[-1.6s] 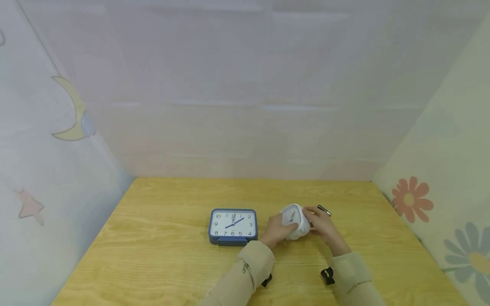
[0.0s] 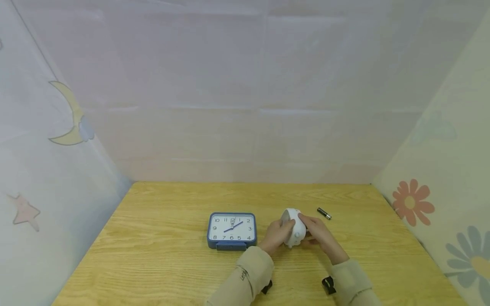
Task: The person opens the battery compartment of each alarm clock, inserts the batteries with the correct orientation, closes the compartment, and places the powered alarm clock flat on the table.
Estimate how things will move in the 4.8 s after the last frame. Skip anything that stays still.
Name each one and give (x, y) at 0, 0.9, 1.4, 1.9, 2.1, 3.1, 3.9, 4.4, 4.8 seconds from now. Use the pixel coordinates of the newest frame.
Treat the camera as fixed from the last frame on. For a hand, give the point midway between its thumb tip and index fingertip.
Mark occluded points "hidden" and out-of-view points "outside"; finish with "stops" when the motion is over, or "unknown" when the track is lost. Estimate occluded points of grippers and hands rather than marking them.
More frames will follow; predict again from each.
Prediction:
left hand: (299, 224) (295, 220) (295, 218) (293, 217) (293, 218) (283, 214) (282, 218) (283, 220) (282, 222)

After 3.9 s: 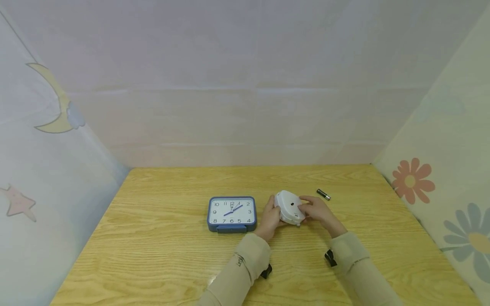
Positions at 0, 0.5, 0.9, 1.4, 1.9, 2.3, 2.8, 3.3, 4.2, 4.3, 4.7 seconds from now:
right hand: (305, 203) (306, 204) (307, 204) (306, 204) (305, 204) (304, 204) (302, 211) (299, 220) (294, 214) stops

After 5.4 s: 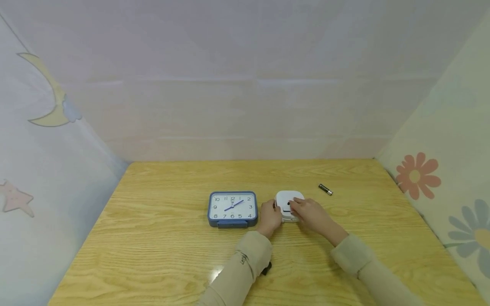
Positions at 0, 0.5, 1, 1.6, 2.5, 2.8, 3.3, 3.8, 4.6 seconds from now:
white battery cover: (290, 209) (290, 205) (293, 203) (307, 202) (321, 206) (325, 208) (329, 210) stops
right hand: (296, 210) (300, 207) (304, 203) (316, 199) (332, 206) (337, 208) (340, 210) (344, 207) (338, 192)

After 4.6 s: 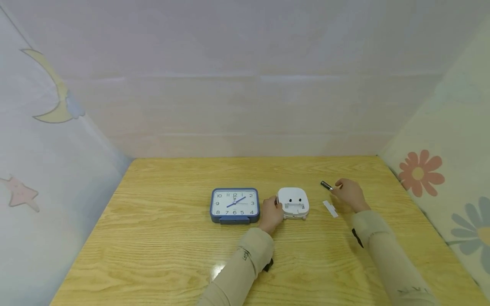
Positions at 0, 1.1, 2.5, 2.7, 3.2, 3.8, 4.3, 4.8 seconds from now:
black battery: (327, 185) (330, 185) (325, 187) (322, 188) (318, 193) (310, 198) (306, 204) (303, 205)
right hand: (340, 189) (341, 193) (335, 187) (333, 188) (327, 193) (321, 199) (316, 203) (313, 206)

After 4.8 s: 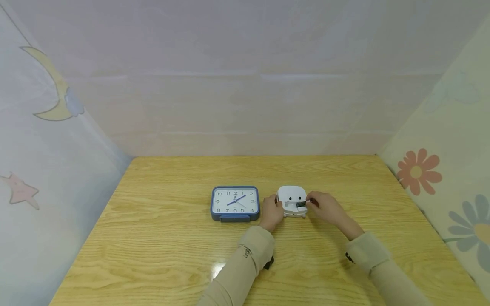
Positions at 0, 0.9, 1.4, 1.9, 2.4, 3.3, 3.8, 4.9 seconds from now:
black battery: (303, 203) (301, 204) (298, 204) (296, 205) stops

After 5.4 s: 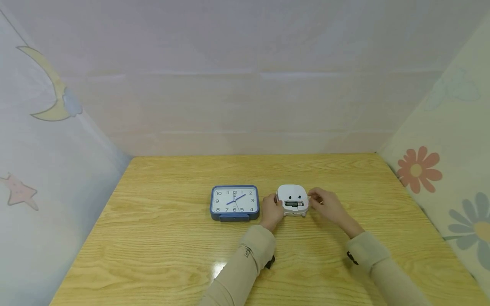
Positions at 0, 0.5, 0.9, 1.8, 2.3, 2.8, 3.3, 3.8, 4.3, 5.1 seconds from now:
white battery cover: (333, 207) (333, 207) (333, 207) (329, 205) (328, 204) (327, 198) (327, 197) (325, 196) (323, 197) (316, 196)
right hand: (315, 199) (325, 196) (335, 195) (340, 206) (341, 207) (340, 201) (335, 197) (332, 199) (330, 200) (324, 200)

